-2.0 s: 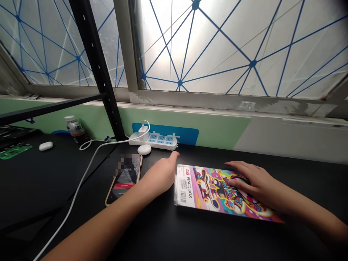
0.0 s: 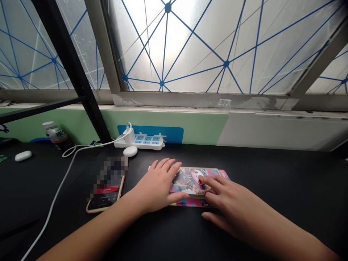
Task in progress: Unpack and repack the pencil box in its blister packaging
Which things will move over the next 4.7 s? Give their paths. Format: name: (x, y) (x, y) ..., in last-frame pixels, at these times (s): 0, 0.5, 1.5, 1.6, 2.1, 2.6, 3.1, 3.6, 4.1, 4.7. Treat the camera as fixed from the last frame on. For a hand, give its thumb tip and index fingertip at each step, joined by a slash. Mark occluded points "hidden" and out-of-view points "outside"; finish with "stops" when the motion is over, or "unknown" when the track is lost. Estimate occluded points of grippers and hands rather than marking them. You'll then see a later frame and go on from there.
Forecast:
colorful printed backing card: (189, 194) (187, 195) (193, 175) (194, 175) (200, 175) (196, 175) (196, 175) (215, 174) (239, 181) (234, 172)
clear plastic blister shell: (189, 184) (187, 183) (193, 180) (194, 180) (196, 181) (184, 178) (173, 175) (163, 172) (189, 178) (177, 169)
green cartoon pencil box: (188, 182) (187, 181) (192, 181) (193, 181) (191, 181) hidden hidden hidden (183, 178) (174, 168)
left hand: (188, 196)/(184, 168) (185, 197)/(183, 171) (184, 194)/(193, 165) (184, 195)/(194, 166) (181, 180)/(183, 165) (188, 194)/(181, 167) (190, 195)/(177, 161) (188, 194)/(176, 162) (190, 197)/(178, 163) (172, 172)/(160, 161)
right hand: (206, 210)/(203, 201) (208, 198)/(212, 199) (206, 176)/(207, 161) (207, 178)/(209, 160) (207, 187)/(199, 172) (191, 197)/(180, 178) (203, 204)/(189, 180) (198, 202)/(189, 174) (210, 198)/(205, 184) (207, 182)/(194, 168)

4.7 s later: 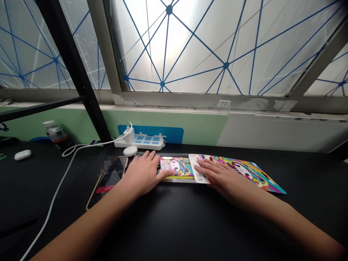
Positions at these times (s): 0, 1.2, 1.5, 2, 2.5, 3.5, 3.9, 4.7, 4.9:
colorful printed backing card: (234, 172) (195, 202) (195, 200) (192, 199) stops
clear plastic blister shell: (177, 169) (183, 165) (184, 164) (187, 167) (185, 165) (184, 172) (193, 176) stops
green cartoon pencil box: (174, 167) (179, 165) (180, 164) (184, 166) (181, 165) (181, 166) (190, 171) (188, 220) (191, 219)
left hand: (172, 171)/(160, 160) (174, 173)/(169, 157) (174, 174)/(169, 157) (180, 181)/(172, 158) (177, 175)/(173, 159) (170, 166)/(168, 151) (166, 176)/(171, 161) (153, 235)/(146, 192) (153, 232)/(146, 190)
right hand: (207, 181)/(194, 168) (168, 231)/(155, 202) (169, 230)/(155, 202) (164, 223)/(151, 203) (185, 179)/(181, 180) (196, 171)/(197, 158) (221, 182)/(216, 170) (224, 247)/(212, 205) (227, 249)/(215, 207)

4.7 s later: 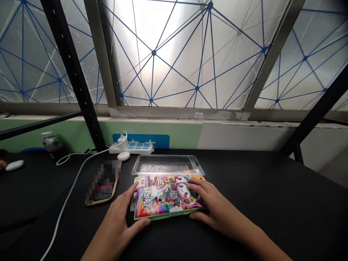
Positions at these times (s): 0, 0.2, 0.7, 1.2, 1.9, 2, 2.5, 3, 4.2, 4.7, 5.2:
colorful printed backing card: (171, 184) (171, 184) (171, 184) (171, 184) (171, 184) (171, 184) (171, 184) (171, 184) (171, 184) (171, 184) (172, 177)
clear plastic blister shell: (169, 165) (169, 165) (169, 165) (169, 165) (169, 165) (169, 165) (169, 165) (169, 165) (169, 165) (169, 165) (165, 156)
green cartoon pencil box: (169, 201) (171, 199) (175, 202) (174, 199) (172, 200) (170, 200) (170, 195) (171, 198) (169, 152) (165, 164) (163, 160)
left hand: (143, 213)/(137, 183) (143, 213)/(137, 182) (143, 218)/(135, 180) (142, 209)/(141, 189) (143, 214)/(142, 185) (144, 215)/(142, 184) (142, 209)/(138, 180) (140, 205)/(141, 185) (152, 155)/(144, 142) (156, 168)/(151, 161) (171, 162)/(165, 154)
right hand: (193, 215)/(187, 189) (194, 215)/(188, 190) (203, 172)/(200, 177) (201, 208)/(196, 184) (193, 188)/(187, 183) (183, 189)/(179, 183) (173, 181)/(173, 180) (208, 243)/(196, 214) (193, 163)/(192, 151) (188, 171)/(185, 161) (177, 209)/(168, 179)

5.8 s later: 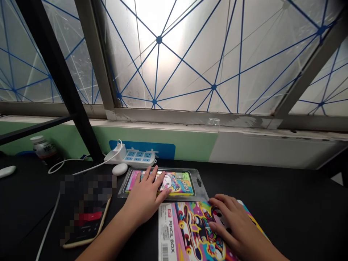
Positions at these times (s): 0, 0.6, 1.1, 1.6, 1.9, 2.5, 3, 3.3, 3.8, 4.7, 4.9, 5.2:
colorful printed backing card: (215, 232) (224, 236) (227, 209) (238, 213) (242, 215) (257, 219) (247, 225) (250, 228) (237, 225) (187, 208) (186, 213) (181, 222)
clear plastic blister shell: (163, 184) (161, 185) (160, 191) (163, 196) (163, 197) (164, 197) (171, 202) (181, 212) (181, 213) (188, 193) (190, 189) (185, 202)
green cartoon pencil box: (160, 183) (159, 184) (159, 191) (162, 195) (161, 196) (161, 196) (168, 201) (178, 211) (175, 210) (185, 192) (188, 189) (183, 201)
left hand: (170, 189)/(165, 173) (167, 189)/(165, 174) (172, 196)/(168, 183) (173, 200)/(175, 183) unknown
right hand: (211, 221)/(208, 205) (217, 198)/(224, 199) (217, 185)/(218, 186) (222, 192)/(225, 192) (220, 187)/(219, 186) (221, 189)/(223, 192) (212, 189)/(215, 194) (214, 191)/(216, 196) (212, 207)/(209, 190) (192, 197)/(201, 187) (192, 202)/(200, 196) (192, 209)/(190, 210)

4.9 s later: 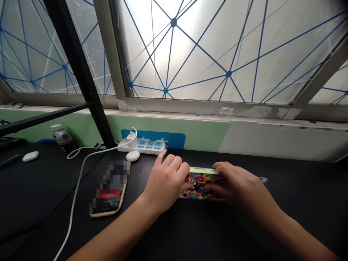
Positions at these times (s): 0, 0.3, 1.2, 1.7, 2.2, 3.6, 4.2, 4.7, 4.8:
colorful printed backing card: (207, 188) (201, 196) (195, 195) (201, 172) (194, 181) (224, 182) (233, 186) (254, 188) (260, 183)
clear plastic blister shell: (206, 172) (200, 184) (195, 183) (201, 180) hidden (159, 176) (181, 178) (187, 180) (188, 179)
green cartoon pencil box: (203, 171) (198, 183) (193, 181) (199, 181) hidden hidden (181, 181) (186, 179) (189, 177)
left hand: (194, 183)/(186, 175) (196, 195)/(188, 184) (197, 189)/(188, 169) (200, 190)/(196, 165) (199, 196)/(191, 183) (200, 198)/(187, 166) (194, 190)/(186, 164) stops
right hand: (208, 183)/(216, 179) (207, 190)/(205, 191) (200, 193)/(199, 171) (203, 191)/(206, 166) (204, 191)/(192, 181) (220, 198)/(209, 185) (202, 200)/(192, 177) (238, 193)/(221, 179) (246, 189)/(227, 175)

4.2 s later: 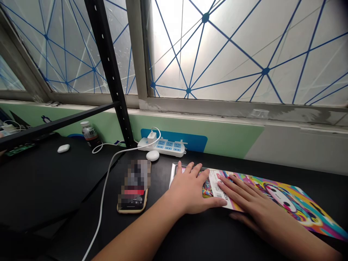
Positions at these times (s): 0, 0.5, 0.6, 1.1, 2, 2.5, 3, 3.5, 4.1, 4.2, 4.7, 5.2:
colorful printed backing card: (272, 202) (301, 207) (311, 203) outside (230, 237) (226, 226) (227, 229) stops
clear plastic blister shell: (207, 186) (216, 188) (218, 187) (219, 186) (220, 181) (221, 184) (221, 182) (223, 183) (230, 199) (230, 205) (257, 221) (257, 221)
green cartoon pencil box: (207, 188) (213, 187) (217, 186) (212, 183) (210, 177) (210, 179) (211, 179) (211, 179) (212, 180) (211, 178) (232, 180) (234, 248)
left hand: (225, 201)/(211, 170) (225, 201)/(211, 170) (225, 200)/(210, 169) (213, 185)/(206, 169) (217, 198)/(203, 166) (210, 183)/(203, 167) (211, 183)/(204, 168) (211, 184)/(204, 169) (213, 181)/(207, 162) (211, 180)/(202, 161) (216, 187)/(214, 167) outside/(204, 231)
right hand: (231, 212)/(219, 185) (278, 211)/(255, 191) (288, 208)/(263, 188) outside/(261, 230) outside/(176, 223) (179, 245)/(178, 210) (227, 177)/(228, 184) (231, 191)/(225, 171) (230, 193)/(232, 173) (230, 193)/(234, 173) (260, 192)/(260, 174) outside

